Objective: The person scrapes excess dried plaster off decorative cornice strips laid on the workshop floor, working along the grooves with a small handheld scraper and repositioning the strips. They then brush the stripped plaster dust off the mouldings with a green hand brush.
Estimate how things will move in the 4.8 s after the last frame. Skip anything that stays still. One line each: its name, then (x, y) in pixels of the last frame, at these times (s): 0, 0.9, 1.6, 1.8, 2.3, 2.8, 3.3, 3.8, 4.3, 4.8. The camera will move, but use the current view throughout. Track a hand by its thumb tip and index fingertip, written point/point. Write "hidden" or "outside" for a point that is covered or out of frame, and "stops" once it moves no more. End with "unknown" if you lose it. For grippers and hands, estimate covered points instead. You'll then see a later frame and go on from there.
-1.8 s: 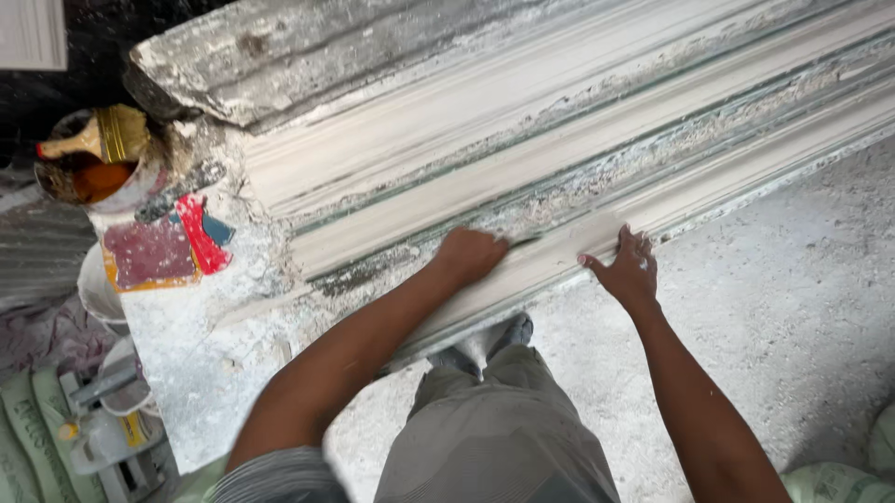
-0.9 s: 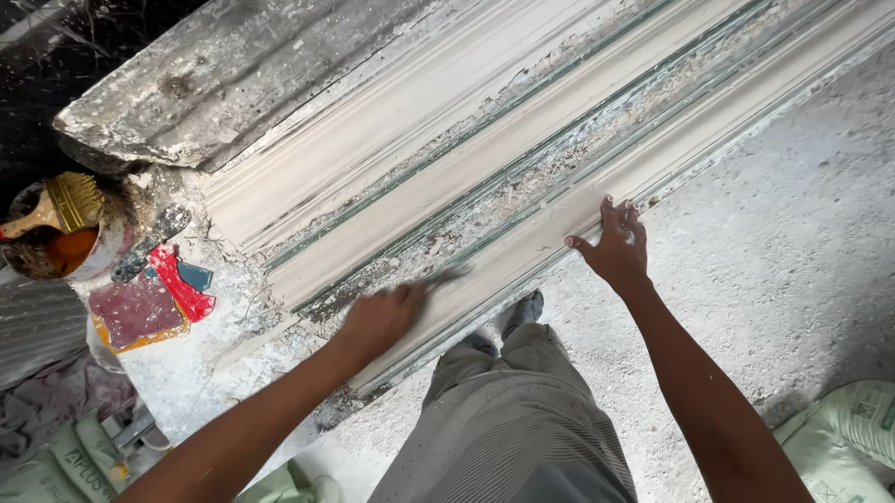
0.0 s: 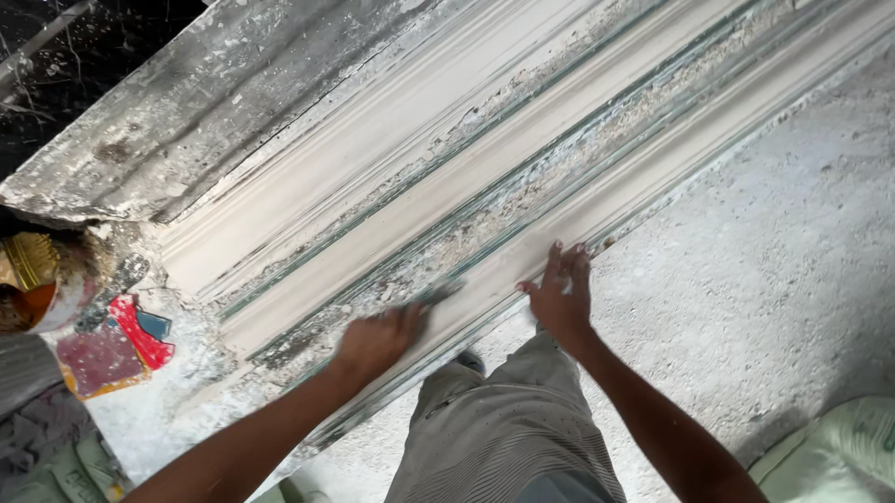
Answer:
small metal scraper: (428, 299) (430, 278) (514, 247) (622, 173) (470, 271) (675, 126) (538, 203) (716, 75) (633, 143) (590, 172)
left hand: (396, 333)/(416, 303) (428, 306)/(408, 284) (487, 276)/(515, 250) (613, 194)/(620, 182) (422, 302)/(470, 278) (664, 144)/(666, 136) (527, 222)/(521, 210) (697, 86)/(703, 77) (598, 170)/(624, 145) (546, 212)/(576, 180)
right hand: (516, 281)/(560, 237) (622, 197)/(659, 139) (625, 198)/(699, 141) (626, 197)/(700, 138) (628, 196)/(703, 141) (622, 198)/(696, 144) (614, 204)/(687, 154) (666, 186)/(665, 169) (735, 106)/(801, 56) (754, 96)/(815, 44)

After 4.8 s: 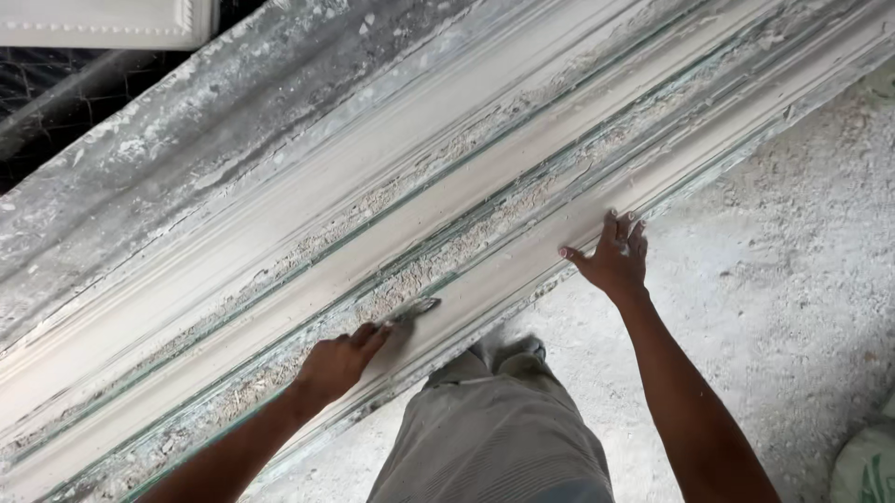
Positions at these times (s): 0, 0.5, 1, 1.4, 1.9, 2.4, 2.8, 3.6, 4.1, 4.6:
small metal scraper: (406, 314) (501, 253) (542, 239) (425, 295) (602, 170) (465, 280) (610, 177) (662, 140) (575, 190) (673, 131)
left hand: (357, 355)/(389, 324) (483, 270)/(496, 257) (530, 258)/(536, 249) (408, 313)/(411, 293) (587, 183)/(582, 177) (439, 306)/(459, 281) (580, 200)/(596, 184) (648, 154)/(654, 147) (570, 210)/(554, 192) (654, 152)/(663, 131)
right hand: (556, 250)/(613, 203) (563, 247)/(625, 202) (567, 248)/(625, 204) (567, 251)/(623, 207) (557, 260)/(607, 224) (657, 192)/(715, 143) (660, 189)/(715, 143) (664, 181)/(723, 133) (656, 188)/(714, 143) (759, 130)/(801, 86)

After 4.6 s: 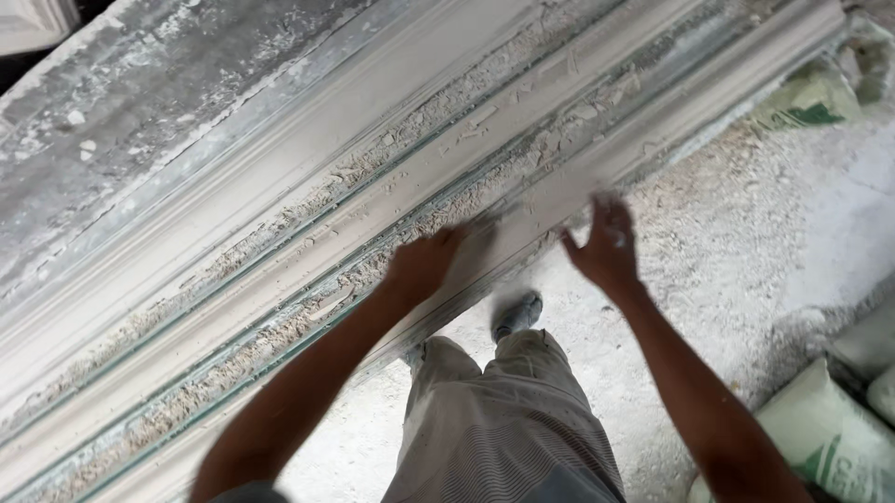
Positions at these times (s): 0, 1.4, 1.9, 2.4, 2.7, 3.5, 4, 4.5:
small metal scraper: (471, 226) (512, 216) (544, 193) (566, 180) (515, 207) (519, 200) (548, 180) (694, 96)
left hand: (451, 249)/(462, 226) (489, 243)/(490, 227) (522, 222)/(528, 206) (554, 218)/(544, 197) (482, 235)/(494, 212) (497, 226)/(508, 198) (525, 204)/(531, 183) (666, 120)/(657, 118)
right hand: (553, 228)/(596, 183) (564, 213)/(624, 163) (566, 218)/(623, 171) (556, 223)/(612, 179) (632, 185)/(651, 151) (638, 149)/(706, 89) (644, 147)/(712, 87) (654, 154)/(713, 88)

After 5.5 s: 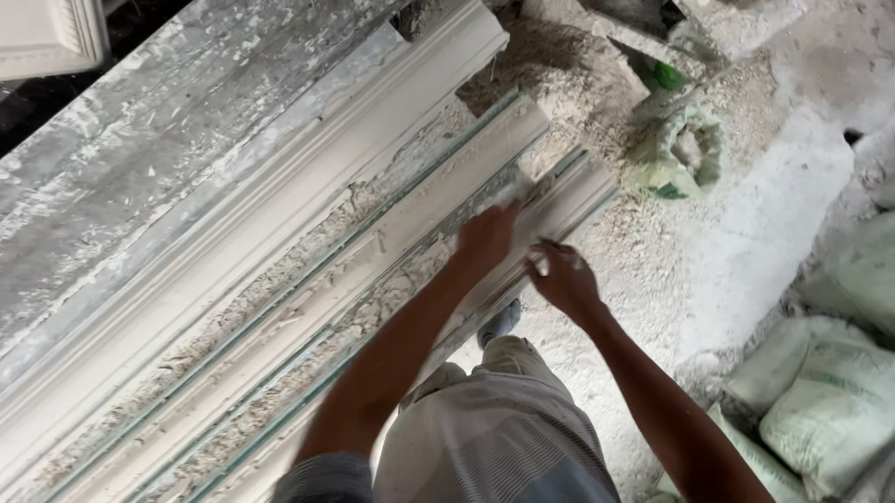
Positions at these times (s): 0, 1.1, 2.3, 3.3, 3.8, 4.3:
small metal scraper: (519, 200) (519, 214) (568, 164) (524, 204) (445, 248) outside
left hand: (508, 221)/(522, 192) (495, 244)/(501, 223) (555, 192)/(553, 186) (516, 230)/(510, 208) (458, 275)/(444, 257) outside
right hand: (524, 265)/(538, 239) (561, 210)/(601, 178) (561, 209)/(591, 182) (568, 212)/(602, 192) (536, 212)/(534, 204) outside

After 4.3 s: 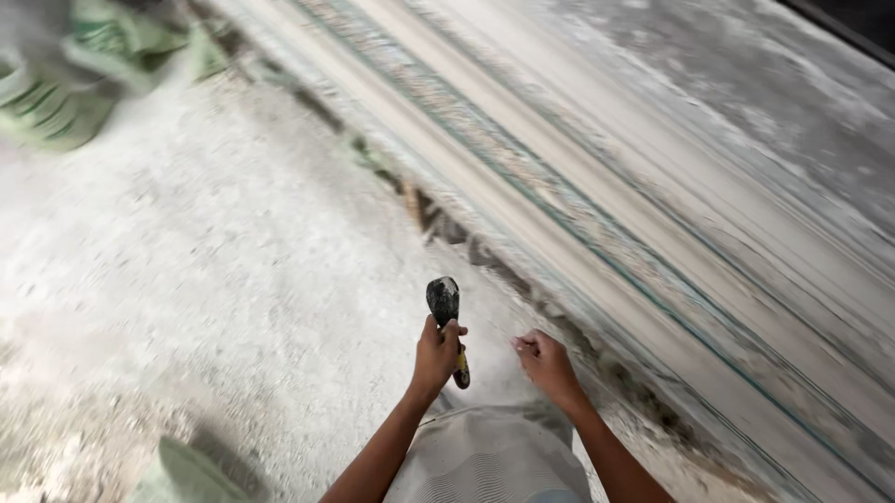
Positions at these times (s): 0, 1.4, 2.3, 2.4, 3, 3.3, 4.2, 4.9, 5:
small metal scraper: (447, 319) (263, 52) (270, 63) (254, 49) outside (208, 25) (233, 10) (280, 55) (271, 47)
left hand: (454, 322)/(454, 323) (240, 57)/(239, 41) (259, 65)/(259, 61) (243, 50)/(245, 46) (191, 3)/outside (212, 39)/(227, 57) outside/(232, 8) (258, 44)/(280, 54) (244, 32)/(267, 40)
right hand: (515, 341)/(513, 346) (266, 65)/(269, 45) (256, 56)/(269, 49) (246, 53)/(260, 43) (195, 1)/outside (191, 47)/(214, 34) (350, 116)/(390, 151) (348, 125)/(387, 156) (347, 129)/(384, 164)

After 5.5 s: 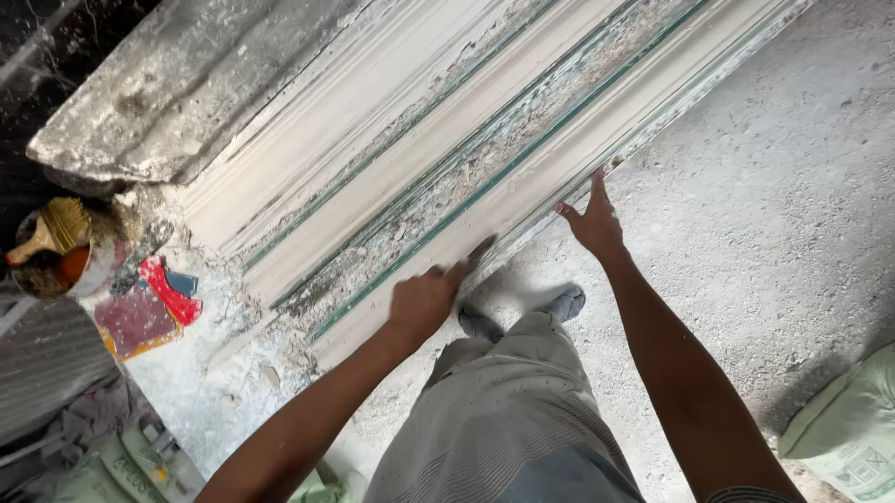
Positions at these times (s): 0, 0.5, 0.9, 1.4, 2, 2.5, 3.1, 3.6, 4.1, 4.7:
small metal scraper: (470, 260) (519, 218) (484, 246) (534, 206) (534, 208) (539, 195) (557, 177) (571, 174) (566, 178) (577, 163)
left hand: (449, 289)/(462, 266) (499, 246)/(512, 220) (474, 263)/(482, 241) (518, 229)/(522, 210) (511, 235)/(518, 215) (519, 219)/(528, 205) (539, 197)/(542, 185) (550, 199)/(553, 184) (563, 194)/(563, 173) (571, 181)/(565, 165)
right hand: (549, 201)/(604, 158) (545, 205)/(604, 160) (545, 215)/(597, 173) (548, 212)/(595, 171) (547, 218)/(592, 177) (607, 154)/(655, 110) (606, 156)/(648, 116) (607, 155)/(647, 120) (609, 155)/(647, 117) (696, 179)/(698, 191)

